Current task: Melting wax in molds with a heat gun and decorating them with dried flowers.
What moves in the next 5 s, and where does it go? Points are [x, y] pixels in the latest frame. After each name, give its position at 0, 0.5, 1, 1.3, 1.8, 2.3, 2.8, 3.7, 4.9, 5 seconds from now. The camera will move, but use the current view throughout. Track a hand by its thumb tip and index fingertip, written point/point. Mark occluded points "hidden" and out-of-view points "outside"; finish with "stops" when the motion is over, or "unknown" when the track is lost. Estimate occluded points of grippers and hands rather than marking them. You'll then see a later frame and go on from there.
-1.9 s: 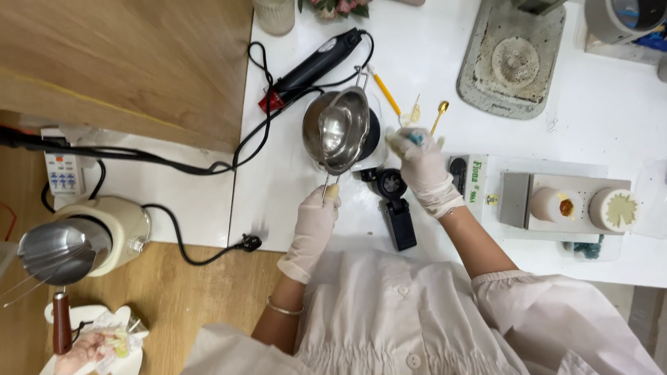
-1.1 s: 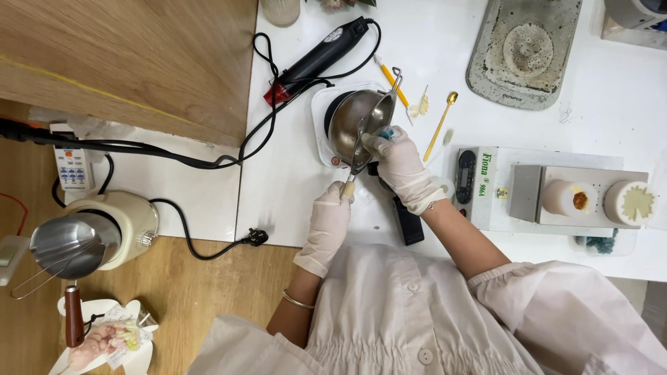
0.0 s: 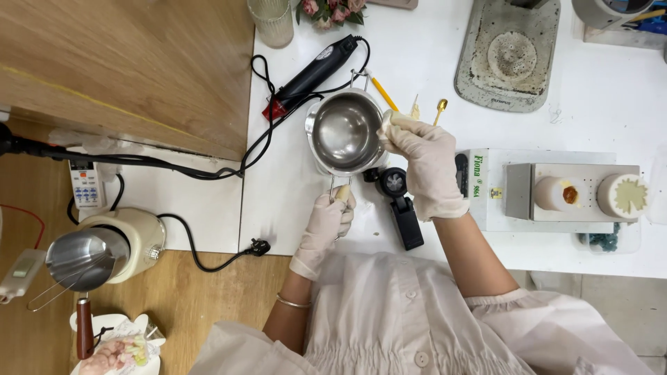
steel melting pot with wire handle: [346, 131] [373, 152] [380, 158] [387, 159] [383, 156] [391, 147] [391, 170] [346, 133] [619, 158] [619, 158]
crumpled white tissue: [389, 126] [352, 162] [381, 154] [372, 183] [370, 169] [371, 148] [375, 180] [474, 233] outside outside
left hand: [347, 199]/[350, 205] [361, 214]/[359, 233] [356, 223]/[361, 230] [363, 223]/[366, 233] [363, 224]/[370, 228] [370, 216]/[372, 234] [372, 242]/[379, 238] [343, 185]/[352, 201] outside outside
right hand: [391, 127]/[386, 119] [353, 170]/[343, 161] [386, 166]/[381, 158] [372, 194]/[366, 187] [375, 169]/[369, 160] [372, 172]/[369, 164] [371, 179]/[369, 173] [482, 241]/[470, 223] outside outside

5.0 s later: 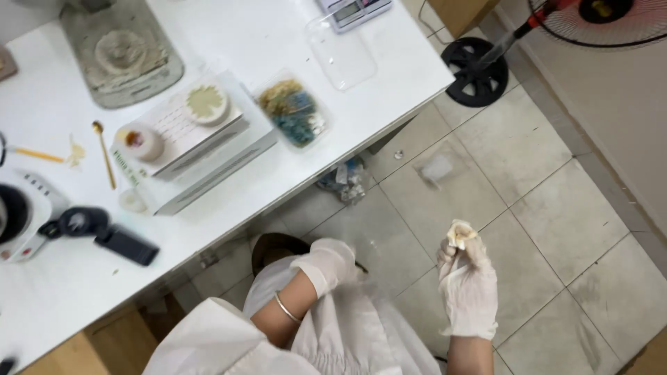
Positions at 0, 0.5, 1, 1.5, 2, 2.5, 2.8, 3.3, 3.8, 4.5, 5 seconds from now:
crumpled white tissue: [459, 233] [421, 199] [374, 207] [350, 202] hidden hidden hidden hidden hidden hidden hidden
black handheld fan: [105, 233] [105, 233] [105, 233] [105, 233] [105, 233] [105, 233] [105, 233] [112, 189] [147, 200] [217, 57] [231, 46]
left hand: [362, 269]/[349, 259] [365, 259]/[359, 252] [354, 237]/[361, 250] [340, 241]/[352, 250] unknown
right hand: [472, 243]/[462, 236] [430, 197]/[423, 195] [376, 202]/[375, 204] [356, 199]/[354, 203] [376, 216]/[373, 216] [390, 190]/[381, 187] [358, 184]/[348, 183] [203, 204]/[199, 209] [71, 215]/[101, 187] [110, 62]/[116, 32] [151, 58]/[154, 30]

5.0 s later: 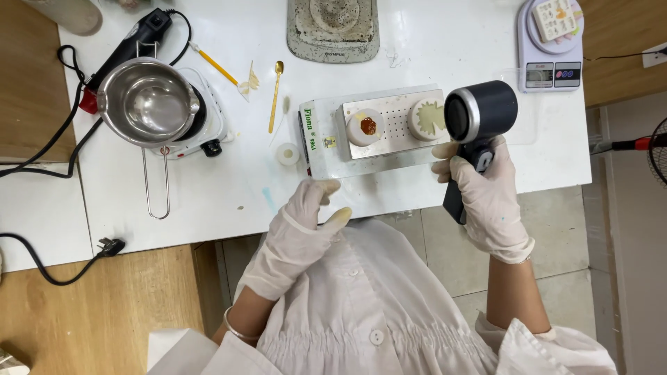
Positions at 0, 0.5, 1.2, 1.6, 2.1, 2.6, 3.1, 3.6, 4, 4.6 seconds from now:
black handheld fan: [475, 142] [449, 107] [437, 102] [438, 107] [431, 108] [426, 111] [442, 135] [435, 173] [427, 181] [432, 167]
left hand: [344, 217]/[337, 194] [389, 155]/[349, 87] [381, 147]/[358, 104] [380, 147]/[360, 107] stops
right hand: [453, 158]/[460, 133] [446, 136]/[454, 89] [442, 134]/[443, 79] [442, 136]/[443, 84] [440, 136]/[442, 96] [436, 138]/[437, 101] [438, 161]/[449, 126] [424, 188]/[444, 173] [417, 192]/[437, 172] [423, 181]/[439, 164]

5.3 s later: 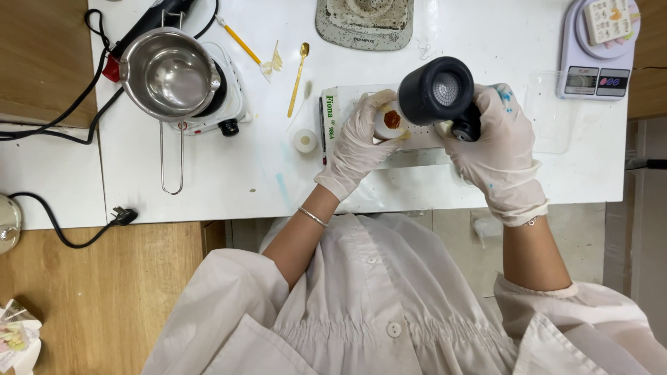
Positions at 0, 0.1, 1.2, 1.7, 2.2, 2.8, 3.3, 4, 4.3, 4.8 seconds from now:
black handheld fan: [449, 104] [444, 106] [440, 102] [433, 107] [441, 103] [440, 111] [426, 94] [426, 95] [433, 98] [439, 86]
left hand: [408, 136]/[391, 95] [408, 138]/[390, 95] [408, 136]/[391, 95] [406, 136]/[389, 94] [407, 136]/[390, 93] [407, 136]/[391, 94] [408, 135]/[392, 102] [408, 133]/[392, 101] [407, 135]/[391, 94] [406, 137]/[378, 81]
right hand: [434, 125]/[459, 96] [434, 125]/[456, 94] [434, 122]/[450, 93] [438, 126]/[445, 95] [433, 120]/[452, 89] [438, 128]/[452, 96] [446, 114]/[435, 70] [445, 116]/[438, 73] [441, 116]/[442, 75] [447, 109]/[451, 63]

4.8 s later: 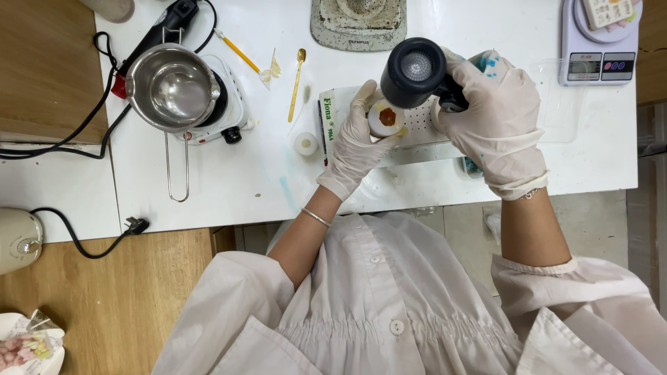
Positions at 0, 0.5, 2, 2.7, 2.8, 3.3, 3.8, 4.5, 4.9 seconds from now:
black handheld fan: [428, 82] [440, 78] [439, 92] [446, 93] [445, 94] [427, 97] [453, 92] [452, 95] [445, 95]
left hand: [403, 136]/[372, 83] [355, 101]/[359, 93] [366, 109]/[360, 108] [350, 104]/[346, 106] [325, 114]/[327, 114] [276, 159]/[273, 163] [313, 144]/[304, 130] [326, 142]/[316, 133] [275, 163]/[267, 155]
right hand: [438, 105]/[438, 60] [457, 101]/[454, 60] [444, 109]/[449, 70] [440, 118]/[457, 72] [433, 117]/[454, 73] [425, 115]/[433, 76] [466, 120]/[464, 79] [435, 119]/[460, 82] [457, 125]/[454, 88]

